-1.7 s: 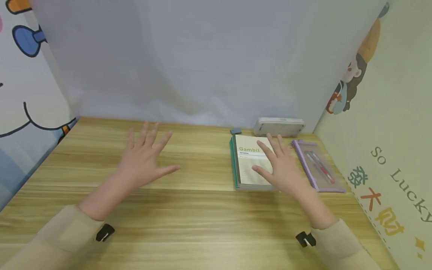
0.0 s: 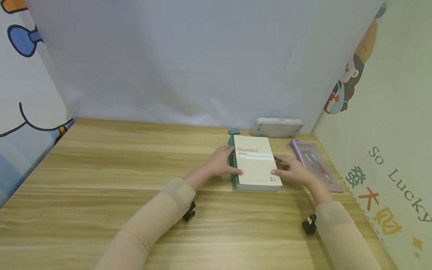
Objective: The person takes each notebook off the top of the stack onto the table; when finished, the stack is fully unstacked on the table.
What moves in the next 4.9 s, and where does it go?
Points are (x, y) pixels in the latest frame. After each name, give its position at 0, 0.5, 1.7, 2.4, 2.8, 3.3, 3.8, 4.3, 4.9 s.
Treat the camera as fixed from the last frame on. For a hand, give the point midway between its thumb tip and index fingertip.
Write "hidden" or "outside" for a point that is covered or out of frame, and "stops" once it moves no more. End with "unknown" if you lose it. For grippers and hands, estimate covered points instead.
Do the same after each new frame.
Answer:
beige Gambit notebook: (257, 160) (257, 159) (246, 138) (218, 142) (208, 150) (204, 159) (204, 161) stops
left hand: (234, 157) (235, 157) (226, 139) (199, 142) (191, 151) (188, 158) (188, 163) (194, 158) (219, 159)
right hand: (267, 161) (267, 161) (260, 144) (234, 152) (223, 159) (218, 166) (219, 168) (225, 163) (251, 157)

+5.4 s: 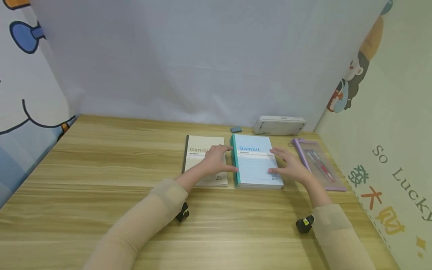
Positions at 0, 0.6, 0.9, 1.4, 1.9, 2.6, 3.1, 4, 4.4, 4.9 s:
blue Gambit notebook: (257, 159) (257, 158) (257, 158) (257, 156) (250, 145) (228, 129) (202, 122) (157, 140) (154, 150) (152, 155)
left hand: (232, 157) (236, 156) (238, 156) (237, 150) (228, 141) (206, 128) (181, 121) (144, 135) (141, 146) (142, 152)
right hand: (264, 159) (264, 161) (263, 161) (267, 158) (262, 150) (245, 138) (223, 136) (179, 153) (173, 159) (171, 161)

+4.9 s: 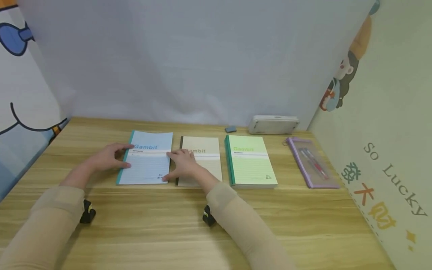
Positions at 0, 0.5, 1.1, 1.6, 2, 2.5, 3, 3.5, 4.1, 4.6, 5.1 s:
left hand: (136, 154) (136, 154) (149, 146) (178, 145) (204, 148) (225, 149) (230, 152) (230, 157) (230, 157) (231, 156) (227, 152)
right hand: (165, 163) (166, 163) (177, 156) (204, 144) (232, 139) (257, 143) (261, 154) (260, 160) (258, 161) (261, 159) (261, 153)

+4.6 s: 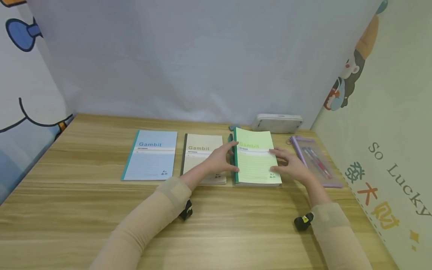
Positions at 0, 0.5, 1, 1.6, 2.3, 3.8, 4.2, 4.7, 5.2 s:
green Gambit notebook: (257, 156) (254, 152) (244, 143) (231, 134) (199, 130) (124, 140) (111, 146) (105, 154) (102, 154)
left hand: (235, 154) (230, 150) (222, 144) (209, 135) (179, 128) (112, 133) (100, 139) (93, 148) (92, 150)
right hand: (264, 157) (264, 151) (259, 145) (245, 140) (216, 146) (145, 158) (134, 162) (127, 164) (126, 166)

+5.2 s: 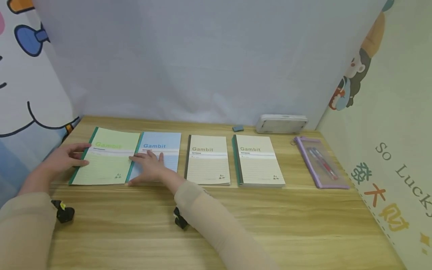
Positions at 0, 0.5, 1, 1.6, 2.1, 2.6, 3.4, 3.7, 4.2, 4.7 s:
left hand: (97, 151) (97, 149) (111, 139) (150, 128) (189, 132) (220, 139) (239, 154) stops
right hand: (131, 168) (136, 164) (156, 155) (194, 142) (235, 142) (264, 148) (270, 157) stops

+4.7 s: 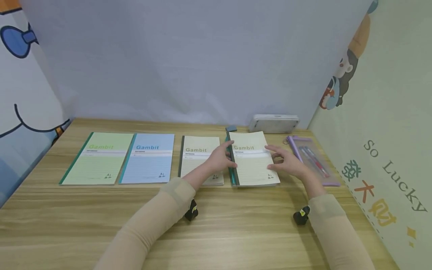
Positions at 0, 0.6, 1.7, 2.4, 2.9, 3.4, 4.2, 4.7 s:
beige Gambit notebook: (253, 157) (254, 155) (231, 143) (197, 143) (168, 155) (138, 182) (94, 217) (78, 225)
left hand: (232, 152) (234, 148) (211, 134) (179, 133) (152, 140) (130, 164) (93, 195) (77, 203)
right hand: (261, 155) (260, 155) (242, 146) (215, 145) (189, 154) (160, 182) (121, 214) (106, 223)

